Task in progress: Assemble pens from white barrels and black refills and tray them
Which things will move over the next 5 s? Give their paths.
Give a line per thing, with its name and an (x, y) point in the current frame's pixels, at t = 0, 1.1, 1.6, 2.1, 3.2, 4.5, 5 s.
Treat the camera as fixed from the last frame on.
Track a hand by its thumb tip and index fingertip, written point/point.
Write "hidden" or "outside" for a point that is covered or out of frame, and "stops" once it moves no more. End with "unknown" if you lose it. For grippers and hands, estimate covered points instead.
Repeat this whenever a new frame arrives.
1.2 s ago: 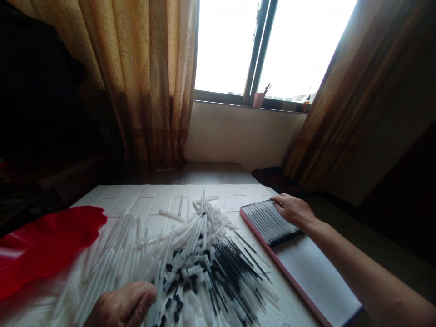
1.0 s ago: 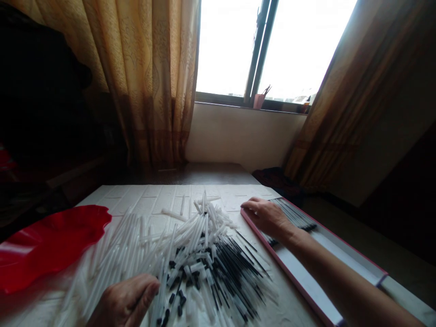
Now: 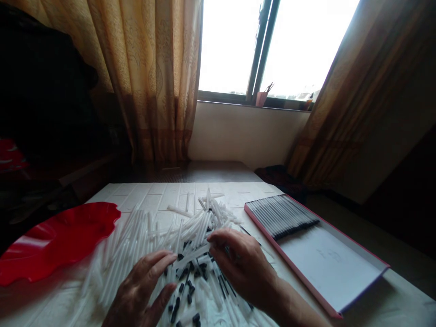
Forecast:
white pen barrel: (193, 255) hidden (187, 279) (182, 271) (172, 273) (181, 279) (189, 286)
black pen refill: hidden hidden (234, 275) (214, 254) hidden hidden hidden
right hand: (213, 248)/(208, 248) (244, 284)/(245, 291) (243, 275)/(243, 283) (219, 253)/(210, 248) (202, 290)/(194, 289) (211, 279)/(207, 280) (209, 282)/(204, 282)

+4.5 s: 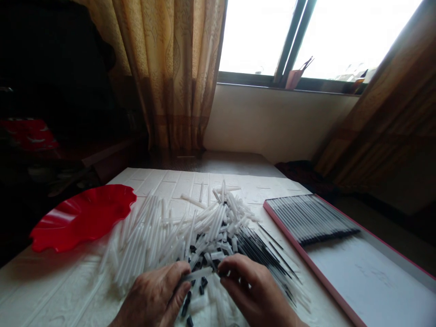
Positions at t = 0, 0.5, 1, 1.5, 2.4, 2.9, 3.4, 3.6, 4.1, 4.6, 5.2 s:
white pen barrel: (194, 275) (201, 283) (203, 285) (204, 288) (204, 291) (203, 289) (203, 288) (204, 290) (205, 294) (202, 289) (198, 266)
black pen end plug: (219, 270) (218, 276) (217, 280) (217, 286) (220, 289) (220, 286) (219, 286) (219, 288) hidden hidden hidden
left hand: (186, 284)/(192, 277) (190, 289)/(196, 287) (193, 293)/(200, 285) (191, 293)/(199, 289) (192, 297)/(198, 297) (192, 296)/(199, 293) (192, 294)/(198, 294) (193, 296)/(198, 295) (193, 300)/(198, 299) (189, 288)/(199, 277) (176, 255)/(182, 254)
right hand: (227, 279)/(221, 279) (224, 282)/(219, 282) (219, 284)/(216, 285) (218, 289)/(217, 287) (221, 289)/(224, 299) (222, 290)/(221, 291) (221, 291)/(223, 292) (222, 287)/(225, 300) (217, 292)/(225, 305) (220, 287)/(224, 305) (231, 281)/(226, 286)

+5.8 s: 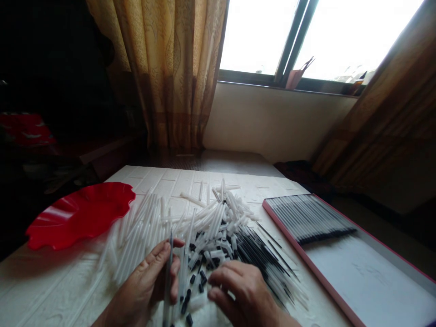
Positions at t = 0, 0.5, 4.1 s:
white pen barrel: (168, 277) (189, 274) (201, 267)
left hand: (172, 246)/(181, 247) (189, 275)/(197, 275) (184, 283)/(194, 283)
right hand: (211, 286)/(210, 286) (228, 257)/(215, 245) (224, 247)/(223, 261)

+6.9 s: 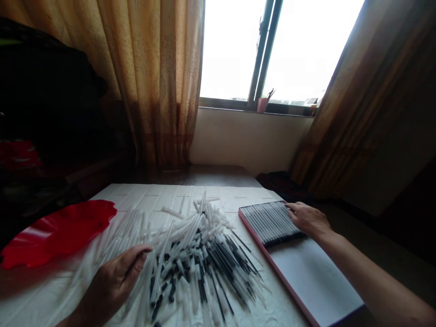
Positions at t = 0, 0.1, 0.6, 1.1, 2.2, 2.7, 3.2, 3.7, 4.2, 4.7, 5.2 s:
white pen barrel: (290, 213) (283, 215) hidden hidden hidden hidden (154, 262) (165, 261) (168, 279) (166, 283) (148, 271)
black pen refill: hidden hidden hidden hidden hidden hidden hidden (196, 264) (216, 270) (209, 269) hidden
right hand: (286, 209)/(284, 207) (281, 212)/(277, 210) (244, 291)/(242, 300) (195, 268)/(198, 278) (179, 284)/(176, 286) (173, 278)/(178, 284) (171, 277)/(173, 283) (197, 256)/(202, 260) (203, 272)/(201, 277) (200, 272)/(197, 275) (183, 300)/(180, 310)

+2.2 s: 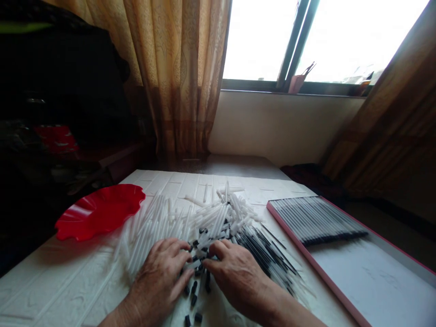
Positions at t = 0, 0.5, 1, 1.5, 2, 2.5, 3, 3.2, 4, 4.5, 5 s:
white pen barrel: hidden hidden (185, 246) (197, 247) (204, 266) (203, 270) (186, 257) (188, 255) (199, 262) (204, 266) (207, 270)
black pen refill: hidden hidden hidden (235, 256) (262, 266) (254, 264) hidden hidden hidden hidden hidden
left hand: (188, 267)/(192, 264) (182, 256)/(189, 252) (172, 252)/(189, 250) (185, 256)/(194, 258) (193, 273)/(202, 264) (195, 275)/(203, 266) (183, 266)/(189, 251) (185, 263)/(191, 250) (194, 269)/(204, 260) (195, 274)/(206, 263) (195, 279)/(208, 268)
right hand: (211, 270)/(208, 272) (205, 264)/(210, 270) (206, 264)/(207, 270) (237, 247)/(239, 251) (247, 266)/(245, 271) (243, 265)/(240, 268) (219, 288)/(216, 297) (218, 297)/(220, 303) (213, 298)/(213, 295) (220, 271)/(215, 271) (228, 260)/(221, 262)

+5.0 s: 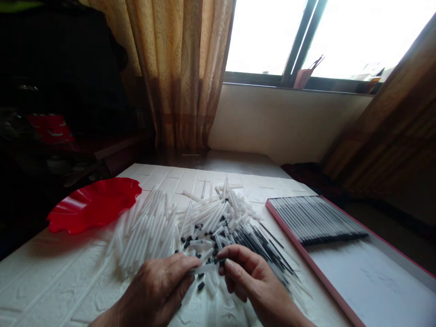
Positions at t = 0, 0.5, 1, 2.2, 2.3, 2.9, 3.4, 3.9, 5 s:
white pen barrel: (201, 269) (202, 271) (204, 269) (208, 277) (208, 275) (208, 277) (207, 275) (208, 273) (186, 256)
black pen end plug: (221, 263) (217, 267) (216, 267) (218, 274) (219, 275) (218, 275) (217, 275) (218, 274) hidden
left hand: (189, 278)/(202, 267) (192, 278)/(204, 270) (190, 279)/(205, 266) (193, 284)/(209, 275) (193, 282)/(209, 272) (193, 285)/(210, 275) (193, 281)/(208, 271) (194, 280)/(207, 271) (188, 259)/(190, 265)
right hand: (224, 260)/(216, 262) (218, 269)/(211, 265) (222, 269)/(212, 267) (220, 274)/(229, 298) (218, 277)/(222, 287) (220, 273)/(227, 294) (222, 277)/(221, 283) (222, 272)/(221, 283) (215, 290)/(215, 289)

